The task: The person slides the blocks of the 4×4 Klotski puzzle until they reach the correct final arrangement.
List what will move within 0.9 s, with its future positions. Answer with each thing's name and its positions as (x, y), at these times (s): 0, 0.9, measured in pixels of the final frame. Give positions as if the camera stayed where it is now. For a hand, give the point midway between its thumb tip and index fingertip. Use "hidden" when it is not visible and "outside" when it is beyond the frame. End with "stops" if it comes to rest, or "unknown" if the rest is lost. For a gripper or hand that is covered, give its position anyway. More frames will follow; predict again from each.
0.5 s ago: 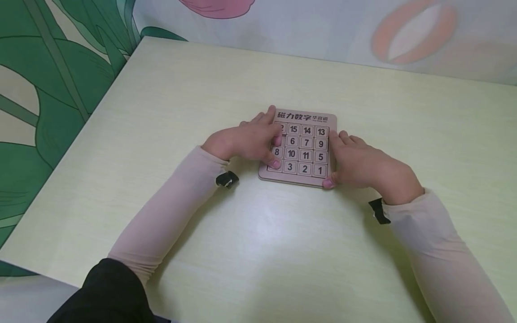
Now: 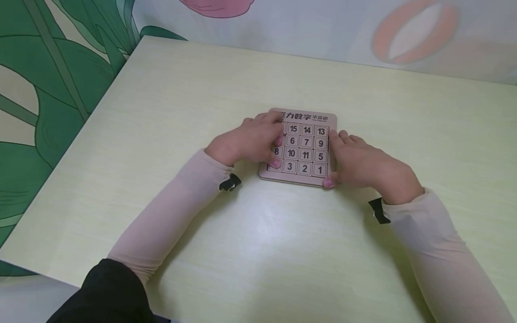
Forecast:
left hand: (277, 157) (288, 148)

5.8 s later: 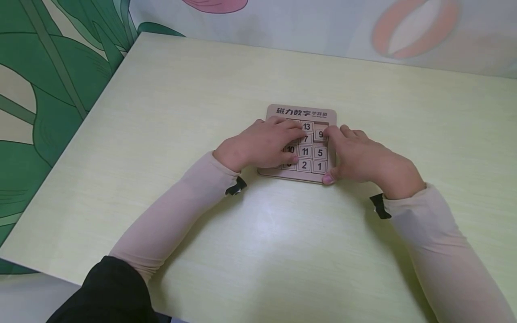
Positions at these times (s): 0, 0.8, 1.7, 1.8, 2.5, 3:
number 5 tile: (321, 153) (321, 153) (320, 141) stops

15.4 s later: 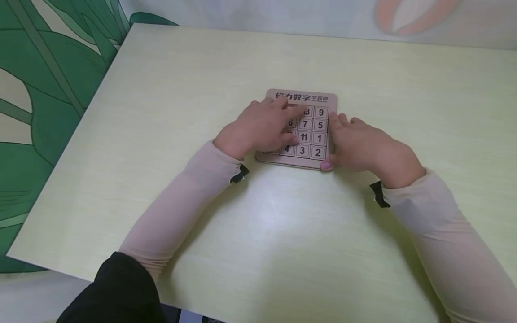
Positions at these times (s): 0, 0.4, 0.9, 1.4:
number 13 tile: (307, 111) (306, 112) (301, 111) (292, 110)
left hand: (300, 127) (308, 132) (303, 129) (286, 128)

